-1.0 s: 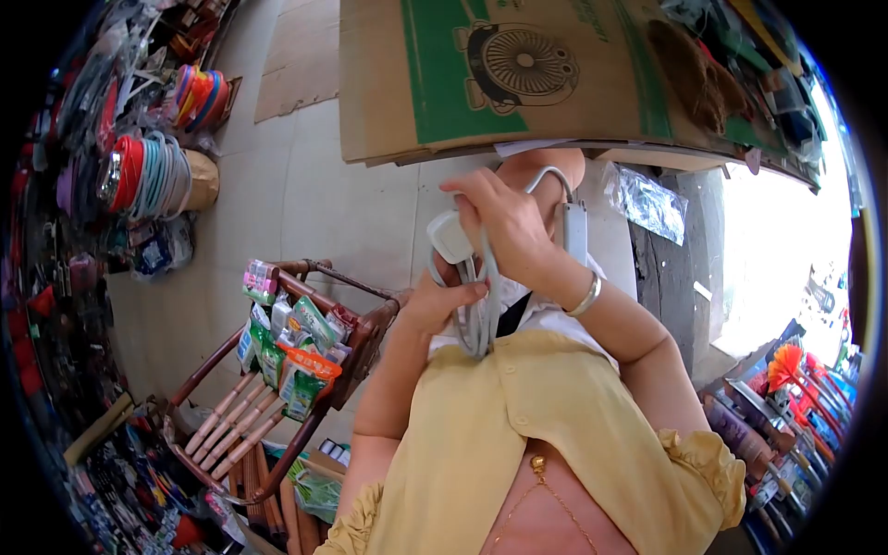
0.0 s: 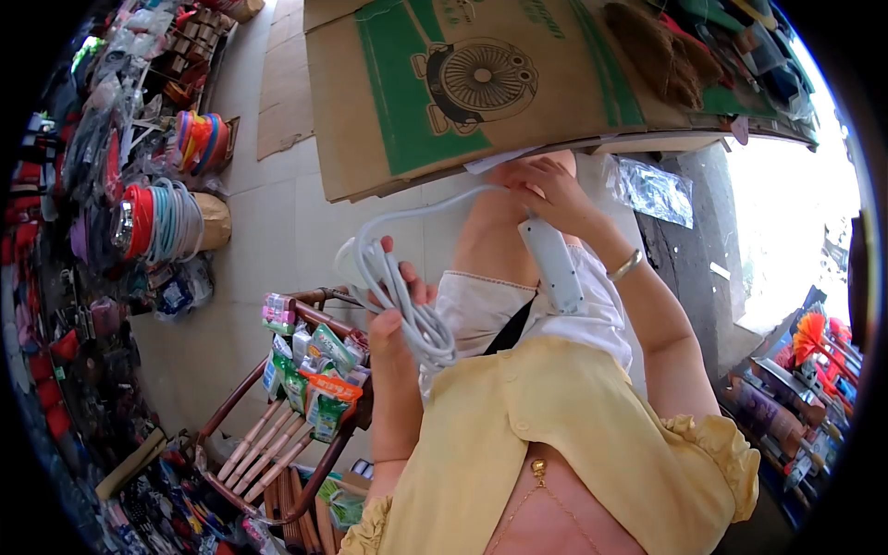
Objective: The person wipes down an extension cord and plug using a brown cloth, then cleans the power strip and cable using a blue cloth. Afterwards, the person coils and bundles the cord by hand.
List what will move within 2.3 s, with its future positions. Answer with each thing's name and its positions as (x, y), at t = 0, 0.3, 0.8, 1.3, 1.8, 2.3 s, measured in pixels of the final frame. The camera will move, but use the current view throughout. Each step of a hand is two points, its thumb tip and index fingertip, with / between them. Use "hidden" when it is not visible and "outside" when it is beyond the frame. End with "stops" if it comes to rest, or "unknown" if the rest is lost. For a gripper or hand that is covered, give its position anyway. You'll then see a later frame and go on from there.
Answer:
white power strip with coiled grey cord and plug: (409, 305) (401, 267) (375, 256) (373, 257) (366, 263) (373, 273)
left hand: (397, 315)/(387, 245) (387, 275)/(355, 224) (397, 253)/(360, 224) (410, 313)/(404, 227) (411, 269)/(394, 252) (409, 278)/(397, 262)
right hand: (519, 196)/(507, 180) (488, 237)/(478, 223) (428, 298)/(415, 248) (428, 308)/(429, 303) (412, 294)/(396, 231) outside

